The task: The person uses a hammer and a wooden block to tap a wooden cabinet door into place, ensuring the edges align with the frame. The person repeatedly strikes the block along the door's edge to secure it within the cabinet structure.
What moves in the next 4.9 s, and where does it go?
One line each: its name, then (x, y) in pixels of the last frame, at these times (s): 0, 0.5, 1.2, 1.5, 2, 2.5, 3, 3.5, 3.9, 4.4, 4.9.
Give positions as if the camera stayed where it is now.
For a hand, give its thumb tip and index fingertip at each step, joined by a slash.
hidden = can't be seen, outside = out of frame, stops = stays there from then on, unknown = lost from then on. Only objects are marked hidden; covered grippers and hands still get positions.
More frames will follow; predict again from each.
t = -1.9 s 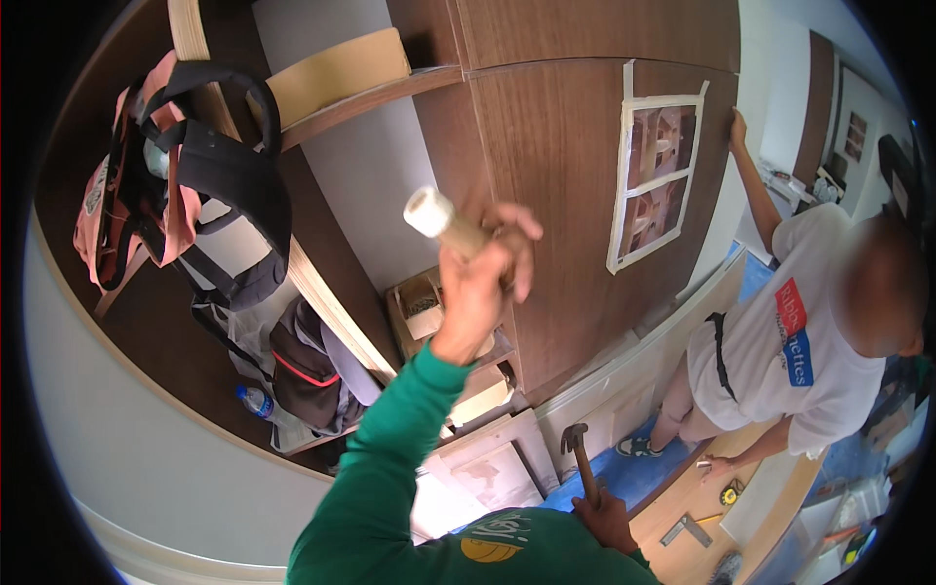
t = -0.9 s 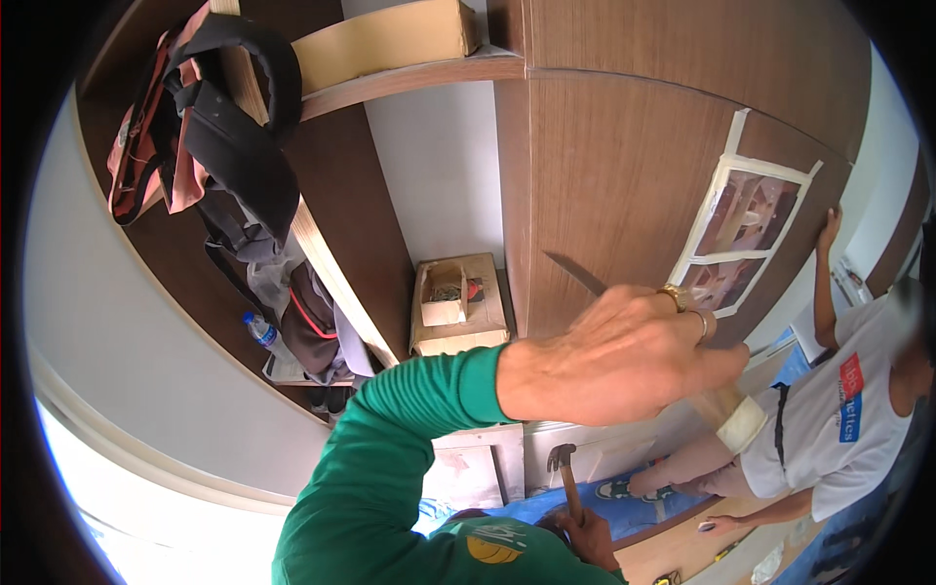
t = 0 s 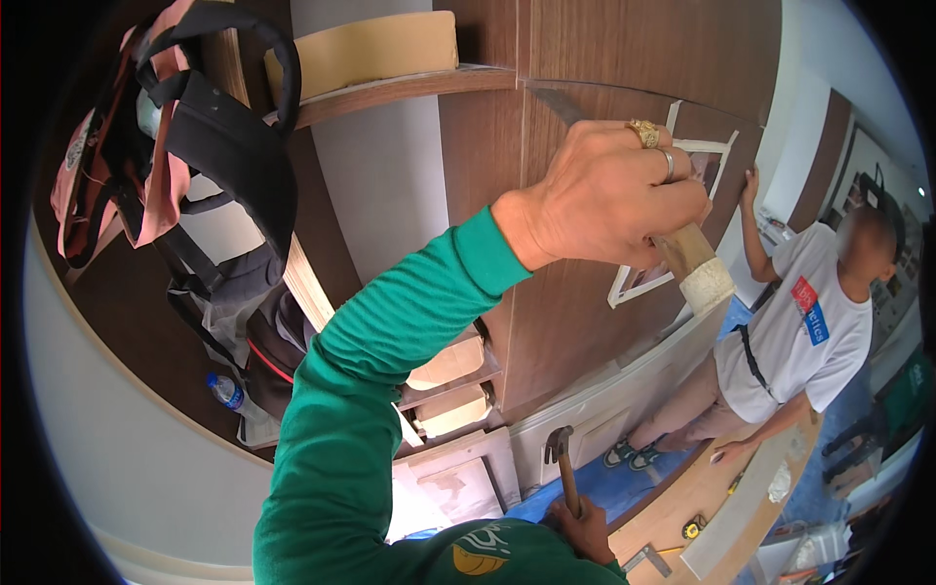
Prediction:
wooden-handled chisel with white cap: (683, 250) (687, 250) (685, 240) (684, 242) (679, 241) (676, 240) (611, 243) (689, 246) (691, 240) stops
claw hammer with wooden handle: (566, 469) (585, 456) (730, 369) (697, 337) (703, 380) (727, 441) (697, 436) (685, 447) (689, 448) (710, 404) (689, 348)
left hand: (676, 223)/(675, 208) (655, 221)/(673, 206) (683, 204)/(668, 193) (685, 210)/(671, 198) (674, 208)/(662, 192) (673, 209)/(661, 194) (640, 180)/(614, 189) (690, 219)/(675, 204) (694, 215)/(678, 202) (695, 219)/(679, 198) (674, 214)/(688, 194)
right hand: (555, 507)/(568, 512) (571, 494)/(580, 497) (654, 361)/(660, 368) (634, 355)/(639, 361) (639, 366)/(644, 369) (661, 381)/(660, 387) (642, 408)/(651, 415) (631, 437)/(641, 447) (638, 436)/(643, 448) (650, 387)/(651, 402) (648, 355)/(655, 363)

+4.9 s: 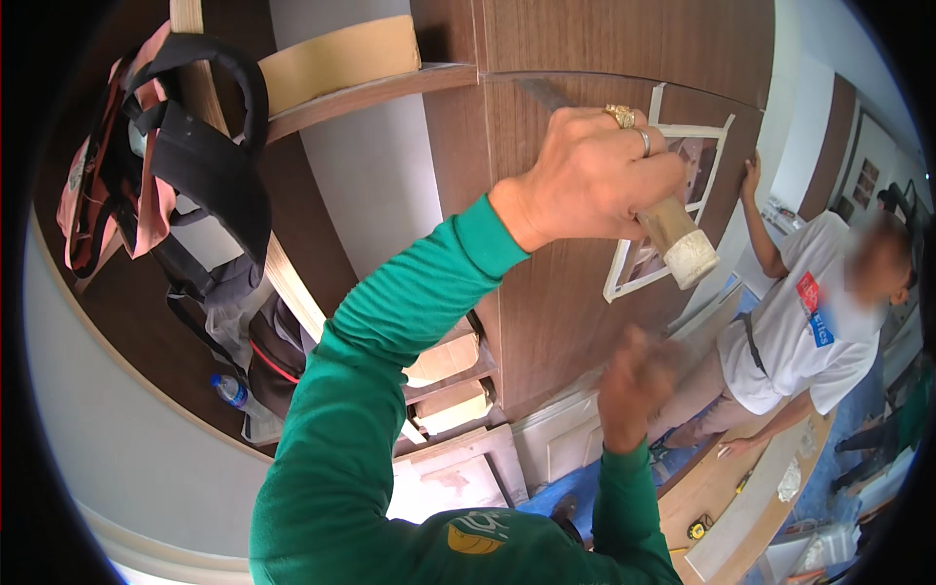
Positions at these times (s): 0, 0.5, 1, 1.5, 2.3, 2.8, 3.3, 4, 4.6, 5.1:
wooden-handled chisel with white cap: (665, 224) (654, 213) (704, 294) (688, 247) (663, 243) (661, 244) (677, 228) (680, 211) (625, 195) (704, 240)
claw hammer with wooden handle: (679, 344) (678, 310) (708, 430) (702, 385) (669, 413) (679, 408) (708, 365) (746, 398) (724, 415) (719, 401)
left hand: (648, 201)/(658, 179) (655, 190)/(639, 175) (694, 264)/(692, 240) (687, 217)/(669, 200) (665, 217)/(655, 194) (667, 214)/(652, 192) (682, 192)/(659, 183) (683, 183)/(657, 171) (662, 160)/(650, 158) (700, 217)/(686, 192)
right hand: (635, 352)/(642, 360) (629, 340)/(630, 347) (669, 425)/(666, 435) (678, 400)/(677, 412) (637, 440)/(640, 431) (644, 427)/(646, 434) (651, 359)/(650, 351) (674, 362)/(683, 355) (678, 396)/(680, 409) (675, 396)/(681, 406)

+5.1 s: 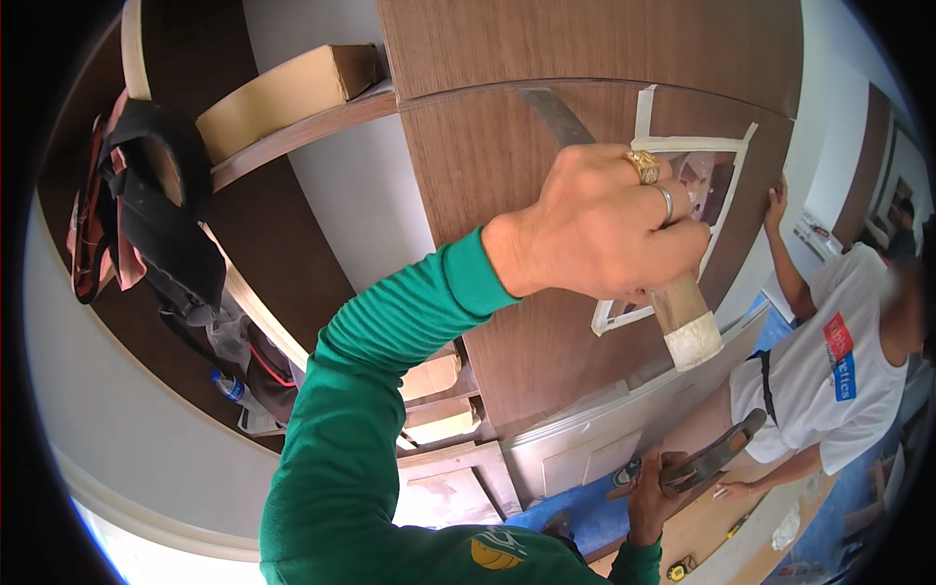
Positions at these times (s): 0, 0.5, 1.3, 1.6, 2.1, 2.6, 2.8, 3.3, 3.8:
wooden-handled chisel with white cap: (677, 301) (660, 287) (666, 284) (675, 274) (669, 258) (667, 252) (528, 256) (680, 299) (671, 287)
claw hammer with wooden handle: (701, 464) (703, 469) (704, 469) (708, 419) (700, 354) (702, 398) (700, 496) (702, 451) (711, 447)
left hand: (679, 267)/(656, 237) (673, 256)/(637, 227) (674, 261)/(645, 230) (684, 239)/(654, 223) (683, 221)/(648, 212) (677, 198)/(639, 202) (606, 189)/(560, 205) (686, 254)/(668, 236) (688, 249)/(672, 225)
right hand: (651, 451)/(657, 461) (651, 454)/(655, 464) (645, 444)/(650, 452) (628, 387)/(641, 384) (645, 375)/(646, 394) (636, 394)/(638, 407) (655, 464)/(651, 479) (669, 457)/(665, 468) (670, 454)/(668, 464)

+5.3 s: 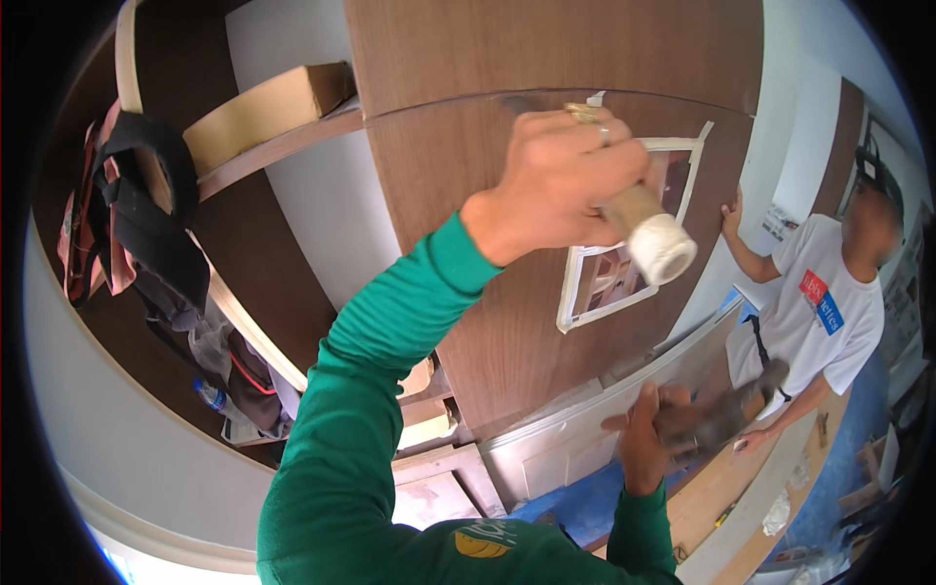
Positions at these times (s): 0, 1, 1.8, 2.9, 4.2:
wooden-handled chisel with white cap: (632, 211) (643, 263) (663, 235) (478, 152) (663, 256)
claw hammer with wooden handle: (702, 417) (668, 436) (701, 335) (699, 424) (688, 424)
left hand: (631, 201)/(623, 179) (655, 241)/(639, 211) (670, 190)/(645, 195) (564, 130)/(553, 121) (675, 223)/(661, 205)
right hand: (644, 390)/(641, 400) (636, 451)/(636, 462) (643, 357)/(650, 359) (646, 408)/(651, 429) (653, 440)/(657, 441)

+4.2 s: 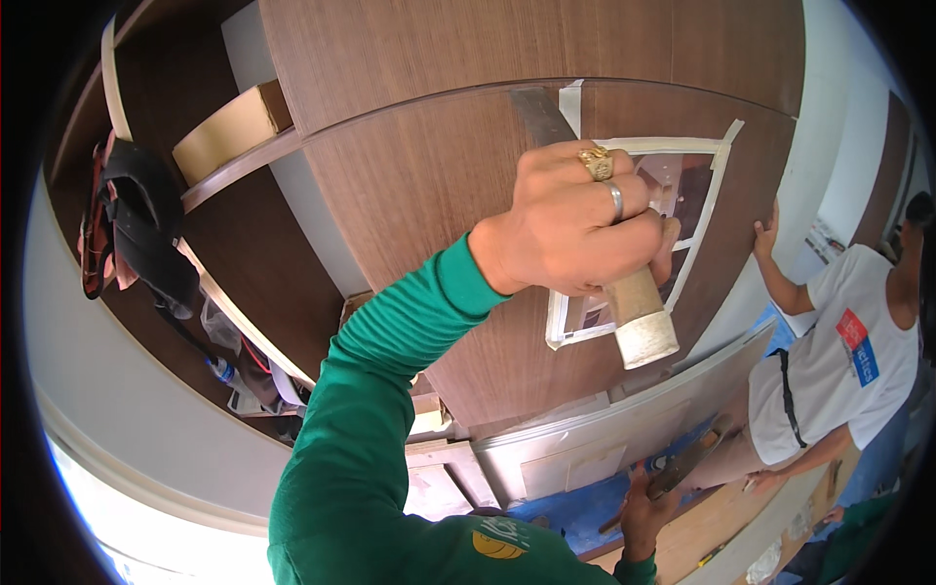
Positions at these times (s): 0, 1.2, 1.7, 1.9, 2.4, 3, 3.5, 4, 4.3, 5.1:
wooden-handled chisel with white cap: (633, 295) (680, 268) (667, 251) (631, 238) (672, 328) (667, 284) (668, 273) (683, 268) (672, 285) (692, 271)
claw hammer with wooden handle: (677, 467) (706, 513) (712, 355) (729, 461) (731, 455) (729, 445) (697, 354) (746, 539) (741, 516) (735, 463)
left hand: (659, 252)/(634, 229) (682, 231)/(660, 209) (684, 213)/(643, 205) (652, 191)/(604, 189) (695, 280)/(674, 267) (684, 242)/(663, 225) (685, 239)/(658, 222) (700, 209)/(669, 216) (687, 233)/(655, 232) (710, 224)/(676, 219)
right hand: (635, 477)/(639, 478) (647, 421)/(651, 430) (661, 391)/(663, 394) (676, 414)/(678, 428) (695, 438)/(696, 451) (691, 430)/(690, 446) (656, 363)/(659, 372) (734, 474)/(731, 480) (699, 431)/(705, 445) (681, 404)/(686, 416)

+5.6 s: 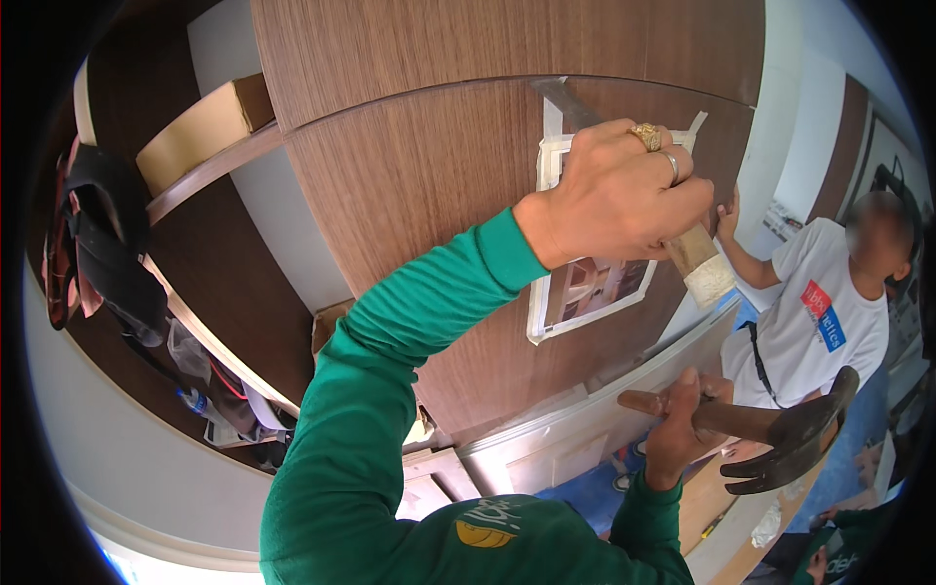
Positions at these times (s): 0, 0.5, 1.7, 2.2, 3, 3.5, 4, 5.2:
wooden-handled chisel with white cap: (692, 249) (682, 256) (681, 220) (680, 217) (686, 274) (670, 265) (688, 248) (621, 262)
claw hammer with wooden handle: (743, 421) (744, 424) (692, 314) (727, 398) (727, 392) (712, 404) (702, 328) (706, 416)
left hand: (678, 228)/(676, 203) (681, 223)/(660, 208) (690, 197)/(666, 183) (692, 168)/(658, 179) (690, 225)/(686, 218) (679, 219)/(669, 208) (694, 193)/(677, 202) (659, 191)/(645, 189)
right hand: (685, 377)/(690, 390) (682, 380)/(690, 390) (657, 338)/(663, 345) (677, 363)/(676, 379) (694, 396)/(691, 418) (671, 417)/(677, 429) (647, 344)/(657, 351) (664, 410)/(667, 425)

